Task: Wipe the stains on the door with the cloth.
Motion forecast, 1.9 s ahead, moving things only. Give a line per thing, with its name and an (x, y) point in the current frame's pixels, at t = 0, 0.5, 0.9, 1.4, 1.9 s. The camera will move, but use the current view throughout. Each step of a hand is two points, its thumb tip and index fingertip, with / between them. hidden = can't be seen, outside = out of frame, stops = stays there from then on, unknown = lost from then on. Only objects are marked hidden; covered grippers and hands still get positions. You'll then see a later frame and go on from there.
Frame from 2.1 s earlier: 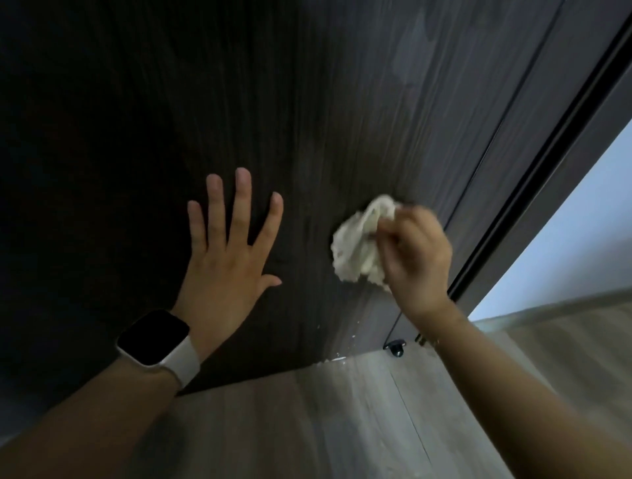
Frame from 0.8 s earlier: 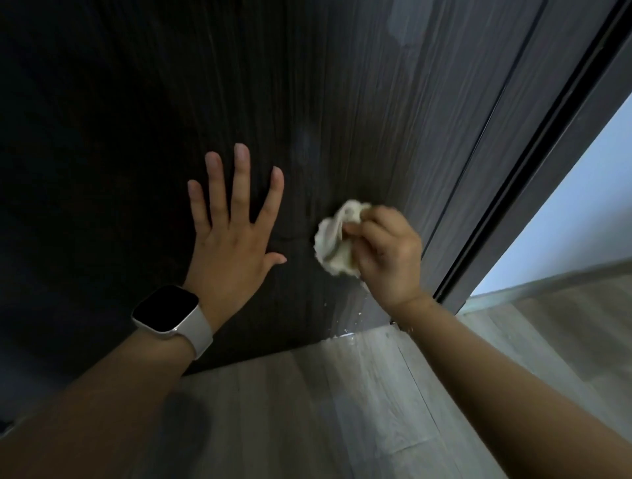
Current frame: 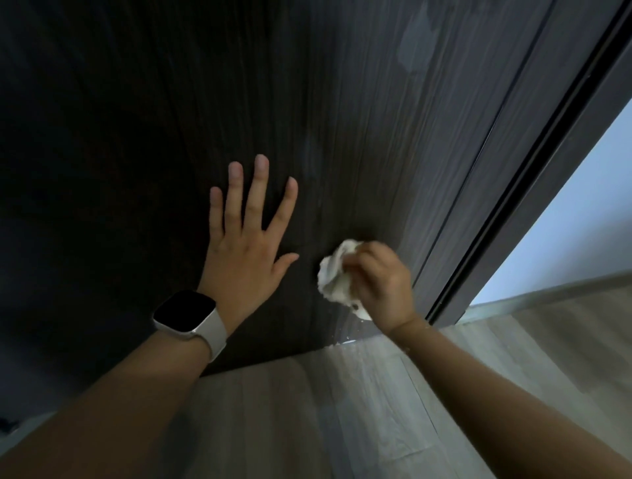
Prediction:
cream polka-dot cloth: (338, 277) (346, 176) (331, 121) (306, 171) (260, 145)
left hand: (291, 250)/(289, 172) (282, 203)/(258, 123) (253, 198)/(237, 126) (233, 238)/(209, 166) (238, 245)/(212, 168)
right hand: (352, 264)/(346, 258) (374, 162)/(368, 154) (353, 107)/(342, 100) (308, 162)/(299, 155) (276, 119)/(267, 111)

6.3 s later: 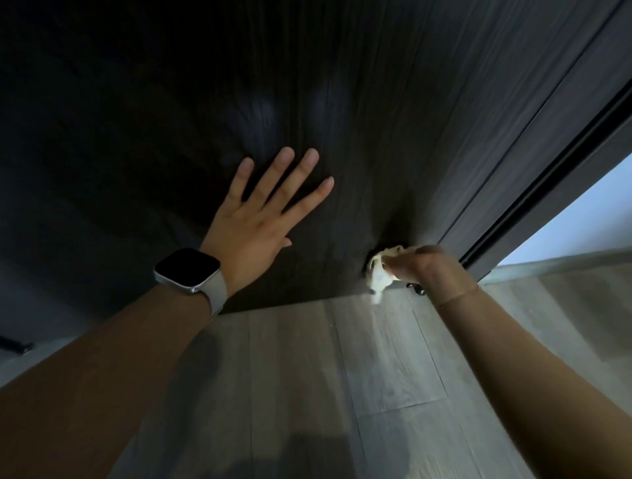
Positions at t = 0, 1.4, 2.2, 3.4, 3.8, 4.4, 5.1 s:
cream polka-dot cloth: (381, 272) (505, 131) (366, 257) (299, 173) (251, 187) (202, 164) (115, 153)
left hand: (282, 233)/(324, 172) (284, 237)/(325, 170) (252, 231)/(280, 169) (160, 233)/(119, 163) (149, 240)/(117, 167) (75, 245)/outside (76, 244)/outside
right hand: (393, 249)/(398, 251) (439, 146)/(474, 117) (378, 286)/(348, 245) (303, 198)/(300, 152) (261, 195)/(251, 167) (199, 187)/(185, 145) (146, 129)/(132, 93)

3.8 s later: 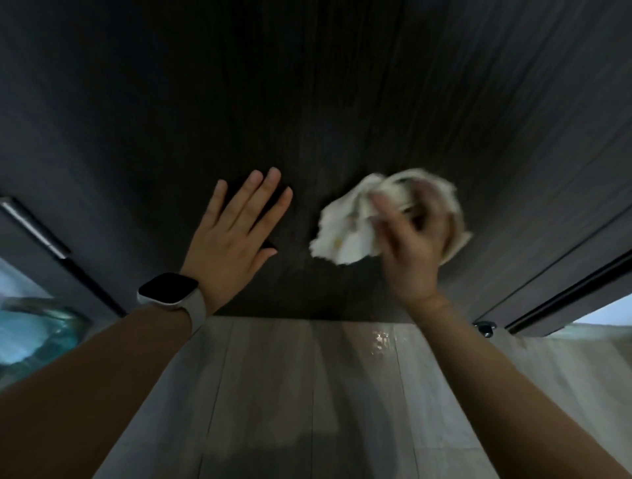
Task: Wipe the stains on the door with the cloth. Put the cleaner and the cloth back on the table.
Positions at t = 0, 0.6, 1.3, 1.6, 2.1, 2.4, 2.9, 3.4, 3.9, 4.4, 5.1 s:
cream polka-dot cloth: (375, 212) (340, 187) (301, 174) (289, 174) outside (314, 172) (240, 232) (111, 348) (129, 331) (42, 322) hidden
teal spray bottle with white head: (35, 336) (35, 336) (35, 336) (35, 336) (35, 336) (35, 336) (35, 336) (35, 336) (32, 328) outside hidden
left hand: (271, 242)/(285, 183) (215, 237)/(202, 169) (216, 237)/(183, 161) (215, 237)/(184, 164) (256, 230)/(195, 157) (253, 225)/(191, 150) (141, 199)/(101, 132) outside outside outside unknown
right hand: (379, 220)/(383, 196) (331, 205)/(332, 170) (333, 159)/(334, 133) (318, 162)/(309, 132) outside (326, 134)/(314, 130) (248, 224)/(233, 209) (117, 306)/(99, 303) (137, 314)/(127, 306) (62, 319)/(51, 301) unknown

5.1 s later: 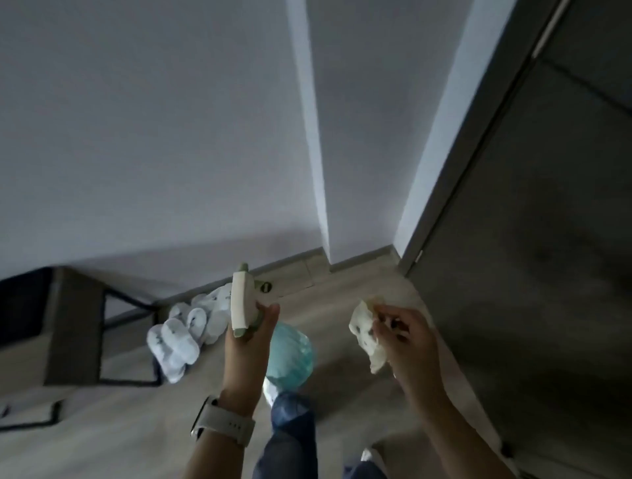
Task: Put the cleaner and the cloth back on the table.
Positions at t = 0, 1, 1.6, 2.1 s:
cream polka-dot cloth: (367, 333) outside outside (1, 307)
teal spray bottle with white head: (276, 341) outside outside outside
left hand: (274, 306)/(271, 309) outside outside outside
right hand: (373, 327)/(375, 316) outside outside outside/(9, 301)

